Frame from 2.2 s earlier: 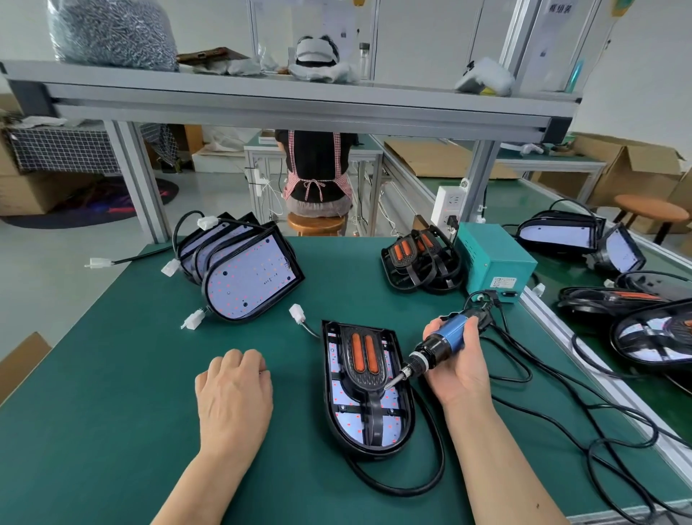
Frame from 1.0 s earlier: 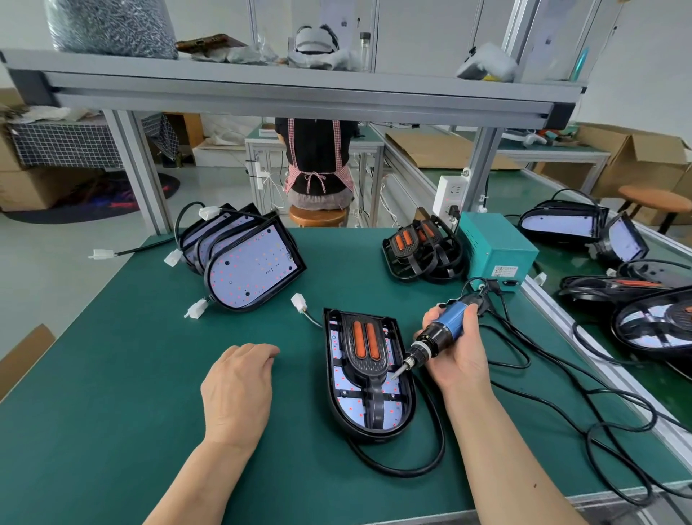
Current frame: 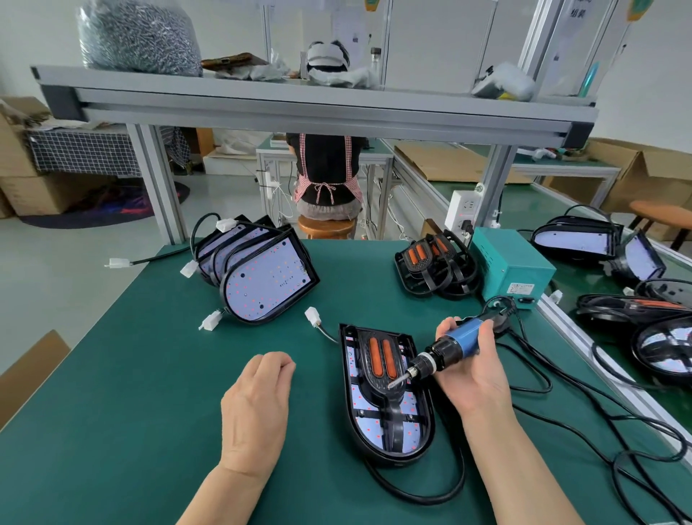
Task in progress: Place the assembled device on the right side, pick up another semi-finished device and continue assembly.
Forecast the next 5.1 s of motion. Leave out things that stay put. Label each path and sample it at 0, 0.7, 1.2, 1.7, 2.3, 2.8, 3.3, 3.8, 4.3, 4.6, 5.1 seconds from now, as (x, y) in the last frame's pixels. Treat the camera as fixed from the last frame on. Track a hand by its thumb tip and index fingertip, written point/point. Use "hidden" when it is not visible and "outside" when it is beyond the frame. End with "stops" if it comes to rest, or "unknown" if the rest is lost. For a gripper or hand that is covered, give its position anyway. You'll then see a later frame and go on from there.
blue and black electric screwdriver: (454, 345) (430, 319) (424, 311) (421, 313) (424, 317) (423, 318) (426, 320) (422, 323) (418, 325) (418, 321) (422, 304)
small silver screw: hidden hidden (338, 349) (336, 351) (344, 347) (352, 353) (354, 356) (348, 360) (343, 364) (340, 366) (348, 341)
left hand: (286, 366)/(288, 372) (299, 371)/(310, 366) (333, 362)/(336, 355) (329, 359)/(333, 352) (336, 356)/(347, 350) (345, 363)/(359, 355) (348, 363)/(363, 353) (350, 362)/(364, 355) (364, 365)/(372, 352) (328, 331)/(337, 325) (348, 337)/(329, 335)
right hand: (482, 313)/(459, 316) (434, 278)/(440, 281) (428, 274)/(437, 278) (421, 278)/(430, 283) (422, 280)/(430, 291) (418, 283)/(427, 287) (421, 287)/(431, 294) (417, 289)/(427, 297) (412, 293)/(421, 304) (413, 287)/(423, 298) (421, 267)/(428, 278)

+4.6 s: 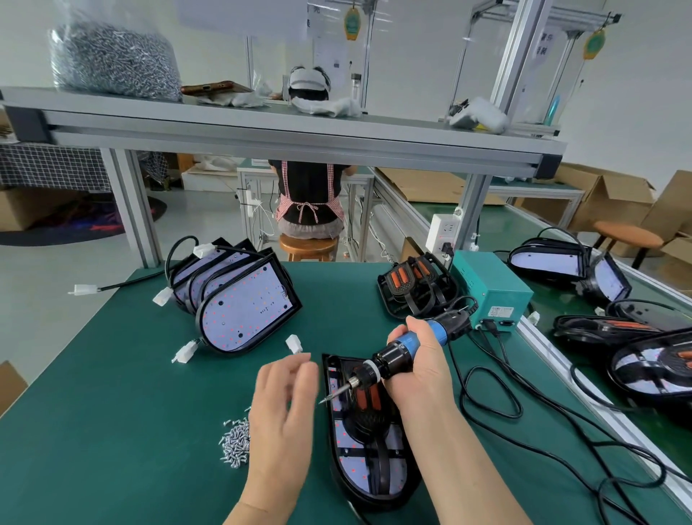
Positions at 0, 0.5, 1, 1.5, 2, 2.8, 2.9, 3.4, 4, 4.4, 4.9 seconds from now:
blue and black electric screwdriver: (403, 351) (407, 332) (413, 292) (391, 267) (378, 270) (369, 270) (367, 272) (368, 273) (429, 263) (441, 356) (436, 365)
small silver screw: (323, 401) (332, 373) (334, 356) (337, 361) (334, 366) (331, 369) (330, 369) hidden hidden hidden hidden
left hand: (311, 368)/(321, 360) (332, 369)/(312, 366) (356, 385)/(340, 373) (356, 379)/(331, 359) (357, 381)/(333, 360) (354, 385)/(343, 372) stops
right hand: (397, 316)/(407, 326) (405, 295)/(412, 305) (413, 256)/(421, 263) (378, 241)/(388, 243) (360, 249)/(373, 248) (345, 267)/(357, 261) (343, 270)/(354, 265) (340, 264)/(351, 258) (402, 236)/(412, 242) (416, 338)/(434, 341) (410, 359)/(424, 332)

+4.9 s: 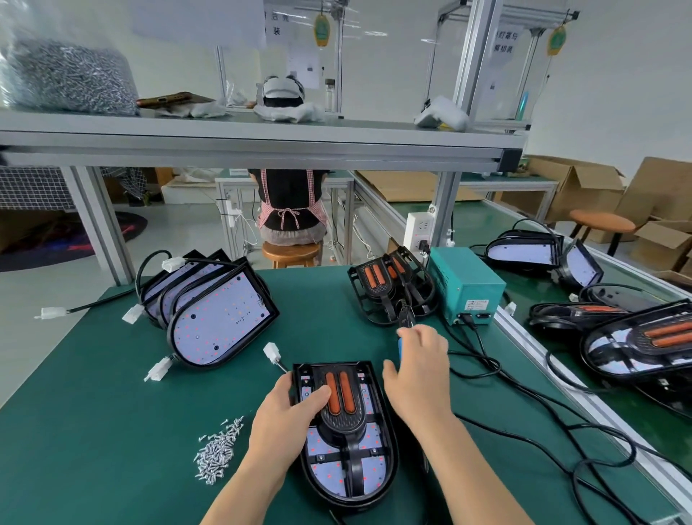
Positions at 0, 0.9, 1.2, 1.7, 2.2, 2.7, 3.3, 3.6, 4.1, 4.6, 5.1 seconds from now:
assembled black lamp with orange reflectors: (345, 431) (340, 417) (339, 396) (338, 400) (328, 403) (344, 360) (551, 299) (675, 319) outside outside (675, 353)
left hand: (328, 388)/(320, 374) (305, 369)/(311, 378) (276, 383)/(299, 381) (282, 370)/(308, 381) (286, 372)/(296, 364) (278, 370)/(308, 374) (335, 409)/(338, 389) (329, 415)/(338, 392) (335, 431)/(346, 402) (346, 417)/(346, 398) unknown
right hand: (388, 358)/(401, 331) (342, 386)/(335, 368) (346, 373)/(337, 362) (346, 373)/(335, 367) (329, 389)/(322, 373) (352, 346)/(346, 330) (540, 294)/(537, 279) (653, 315)/(667, 312) outside (690, 387)/outside (663, 350)/outside

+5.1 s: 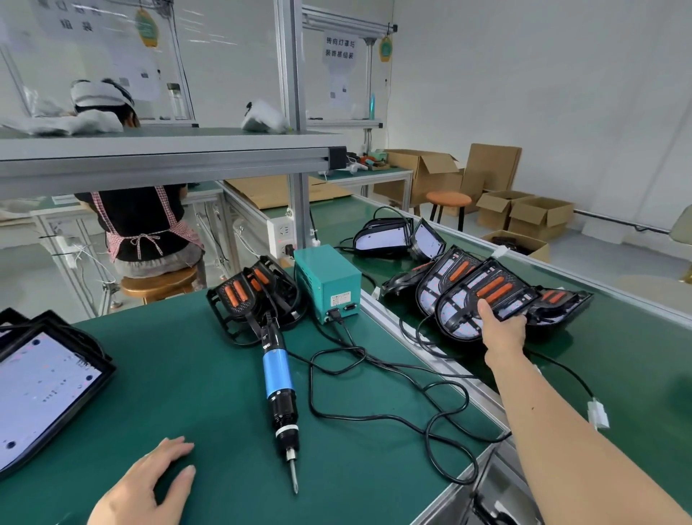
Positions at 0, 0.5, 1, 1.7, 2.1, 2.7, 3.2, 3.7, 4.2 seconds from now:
assembled black lamp with orange reflectors: (484, 301) (483, 302) (388, 322) stops
black lamp housing with white LED board: (41, 392) (41, 392) (41, 392) (41, 392) (41, 392) (38, 394) (79, 372) (187, 438) (214, 458)
right hand: (481, 299)/(510, 313) (487, 307)/(526, 322) (331, 319)/(354, 292) (186, 418)/(178, 398) (176, 418)/(163, 411) (178, 418)/(162, 413) (187, 405)/(176, 390) (233, 367)/(236, 349) (268, 306)/(269, 307)

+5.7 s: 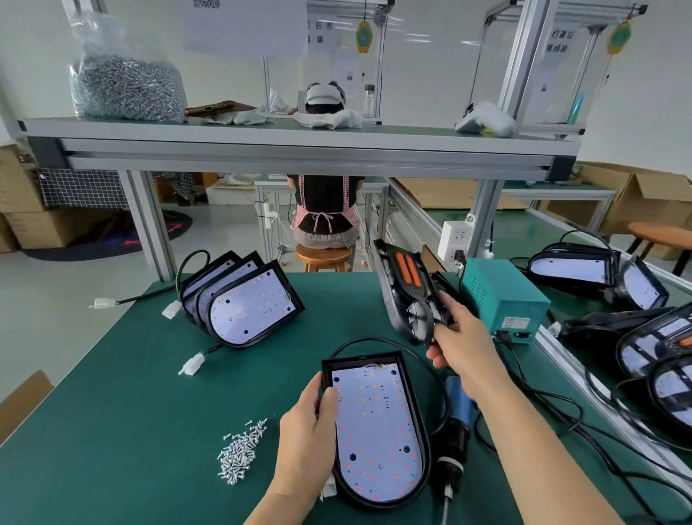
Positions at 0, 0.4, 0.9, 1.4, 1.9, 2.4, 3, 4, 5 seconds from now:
blue and black electric screwdriver: (457, 417) (457, 417) (457, 417) (460, 420) (456, 416) (497, 399) (444, 379) (453, 365) (459, 371)
black lamp housing with white LED board: (376, 429) (377, 452) (371, 438) (373, 433) (374, 439) (374, 438) stops
black cover frame with orange reflectors: (411, 290) (371, 395) (372, 418) (373, 415) (371, 420) (371, 420) (376, 417) stops
left hand: (330, 387)/(339, 372) (323, 388)/(336, 374) (337, 387)/(321, 368) (337, 393)/(325, 370) (337, 396)/(346, 393) (334, 395)/(344, 389) (252, 411)/(252, 406) (341, 411)/(347, 407) (347, 413)/(356, 408)
right hand: (437, 327)/(441, 287) (425, 411)/(410, 360) (398, 438)/(407, 397) (447, 418)/(464, 389) (436, 398)/(484, 364) (488, 363)/(466, 361) (447, 328)/(437, 339) (460, 314)/(467, 330) (461, 326)/(468, 342)

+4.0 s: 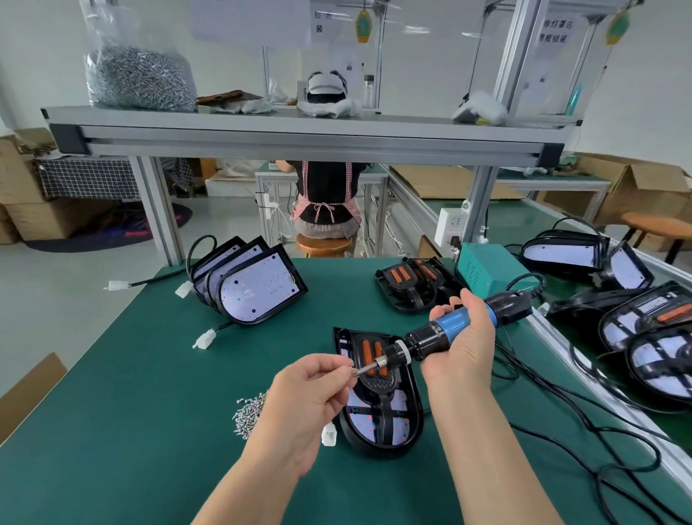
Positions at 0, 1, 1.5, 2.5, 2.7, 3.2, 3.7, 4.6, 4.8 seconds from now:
blue and black electric screwdriver: (446, 329) (451, 335) (443, 336) (424, 332) (425, 329) (424, 329) (428, 331) (455, 311) (455, 301)
small silver screw: (356, 372) (357, 371) (352, 368) (355, 363) (355, 363) (356, 361) (363, 367) (374, 378) (376, 373)
left hand: (345, 373)/(350, 369) (351, 375)/(358, 367) (348, 373)/(354, 365) (350, 369)/(352, 364) (350, 364)/(360, 359) (353, 360)/(361, 354) (366, 362)/(373, 350) (376, 365)/(353, 357) (375, 365)/(343, 347)
right hand: (452, 286)/(459, 301) (454, 298)/(460, 313) (449, 300)/(455, 314) (429, 304)/(436, 315) (429, 302)/(436, 311) (429, 302)/(436, 314) (430, 304)/(437, 317) (451, 280)/(462, 288) (452, 266)/(462, 274)

